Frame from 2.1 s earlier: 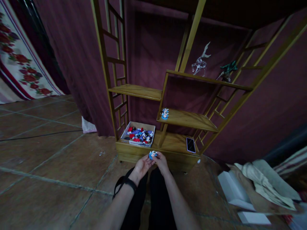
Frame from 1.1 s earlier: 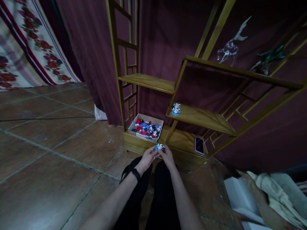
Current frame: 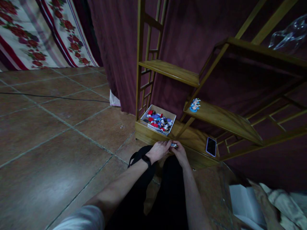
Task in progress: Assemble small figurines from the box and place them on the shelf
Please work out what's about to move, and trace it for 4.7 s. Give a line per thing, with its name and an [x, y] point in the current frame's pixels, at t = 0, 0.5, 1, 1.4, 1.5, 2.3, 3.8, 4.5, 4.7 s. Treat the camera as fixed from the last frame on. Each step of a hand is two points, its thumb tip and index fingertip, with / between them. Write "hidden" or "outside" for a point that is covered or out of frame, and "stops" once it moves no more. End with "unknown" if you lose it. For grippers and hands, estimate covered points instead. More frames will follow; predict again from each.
small white and blue figurine: [174, 146] [172, 142] [173, 143] [207, 132] [221, 129] [256, 130] stops
left hand: [168, 150]/[170, 143] [170, 147]/[170, 143] [175, 149]/[173, 140] [172, 145]/[170, 136] [172, 145]/[170, 136] [173, 143]/[171, 137] [172, 144]/[171, 141] stops
right hand: [171, 147]/[171, 143] [172, 144]/[171, 141] [172, 144]/[173, 142] [207, 134]/[207, 132] [221, 130]/[221, 128] [255, 131]/[254, 125] [258, 134]/[254, 129] stops

